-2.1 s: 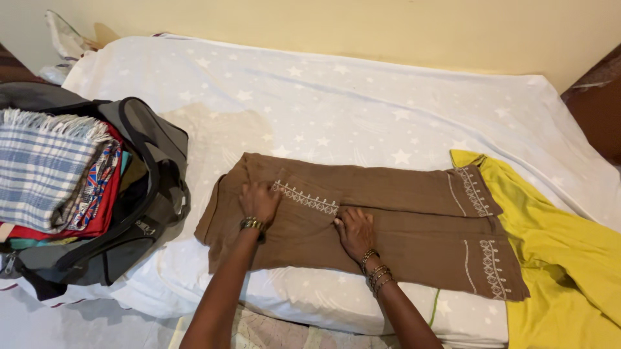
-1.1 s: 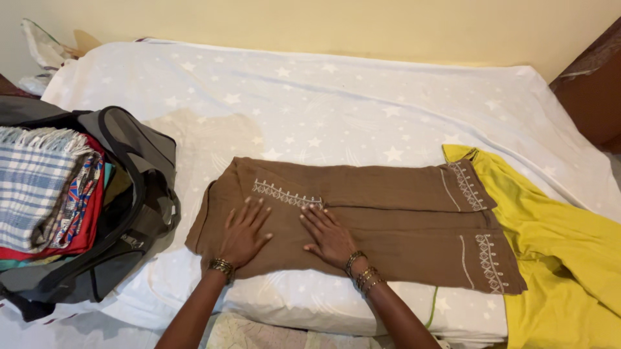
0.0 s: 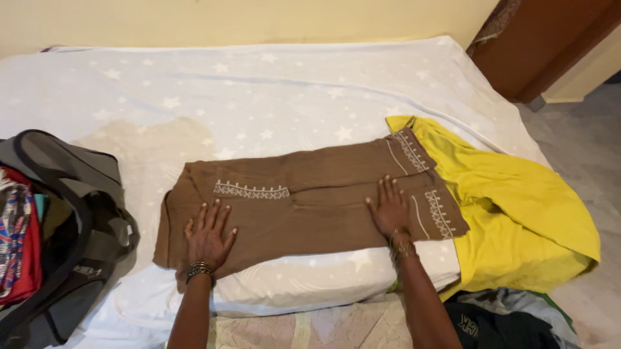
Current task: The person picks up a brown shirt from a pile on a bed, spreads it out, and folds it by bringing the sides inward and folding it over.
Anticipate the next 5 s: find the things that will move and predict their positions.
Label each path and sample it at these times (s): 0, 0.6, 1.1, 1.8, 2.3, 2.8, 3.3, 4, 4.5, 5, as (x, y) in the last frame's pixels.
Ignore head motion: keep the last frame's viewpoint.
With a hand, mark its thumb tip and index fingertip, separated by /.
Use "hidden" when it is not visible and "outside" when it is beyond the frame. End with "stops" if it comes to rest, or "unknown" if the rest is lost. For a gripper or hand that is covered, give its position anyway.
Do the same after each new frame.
brown embroidered shirt: (312, 202) (312, 200) (313, 202) (313, 212) (312, 209) (305, 210) (305, 218) stops
left hand: (235, 231)/(228, 207) (232, 231)/(226, 206) (232, 234)/(226, 209) (239, 274)/(240, 245) (194, 267)/(205, 247) (169, 278)/(190, 258) (200, 282)/(200, 265) (210, 257)/(208, 231) stops
right hand: (365, 203)/(379, 182) (335, 207)/(345, 177) (413, 189)/(426, 178) (385, 249)/(401, 227) (428, 238)/(420, 221) (453, 244)/(439, 231) (431, 246)/(429, 233) (399, 211)/(413, 191) (419, 195)/(425, 188) (400, 149)/(394, 141)

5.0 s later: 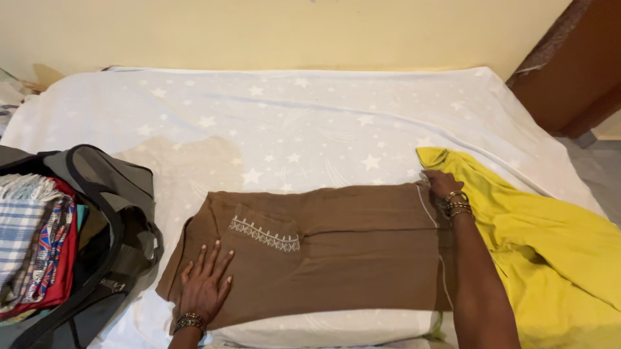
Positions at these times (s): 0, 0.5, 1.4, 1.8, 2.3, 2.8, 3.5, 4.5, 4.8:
right hand: (430, 178)/(424, 169) (432, 174)/(436, 175) (398, 169)/(411, 164) (416, 186)/(434, 166) (441, 183)/(455, 172) (371, 196)/(386, 172) (428, 188)/(445, 174) (367, 173)/(386, 158) (300, 210)/(301, 188)

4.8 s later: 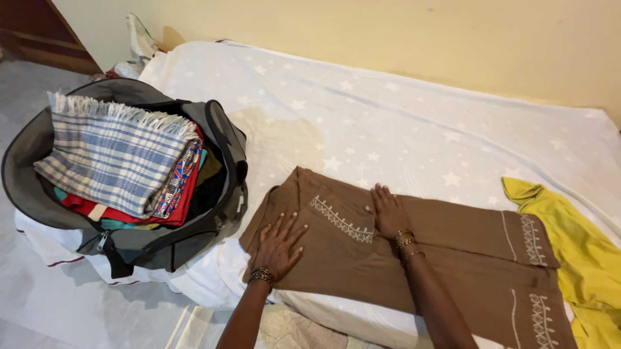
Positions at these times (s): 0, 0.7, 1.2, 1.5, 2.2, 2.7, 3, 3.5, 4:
right hand: (367, 210)/(372, 190) (436, 217)/(454, 206) (456, 207)/(481, 201) (440, 233)/(461, 221) (405, 227)/(427, 207) (432, 242)/(448, 223) (440, 249)/(452, 227) (485, 263)/(497, 251) (421, 293)/(441, 268)

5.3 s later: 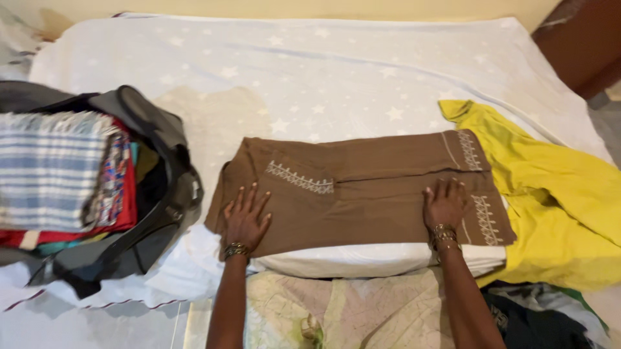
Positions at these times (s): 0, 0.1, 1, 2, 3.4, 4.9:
brown embroidered shirt: (357, 191) (356, 193) (354, 190) (355, 191) (358, 191) (337, 193)
right hand: (424, 190)/(438, 178) (411, 200)/(425, 186) (433, 198)/(457, 177) (351, 181)/(360, 157) (493, 229)/(508, 235) (367, 226)/(365, 217)

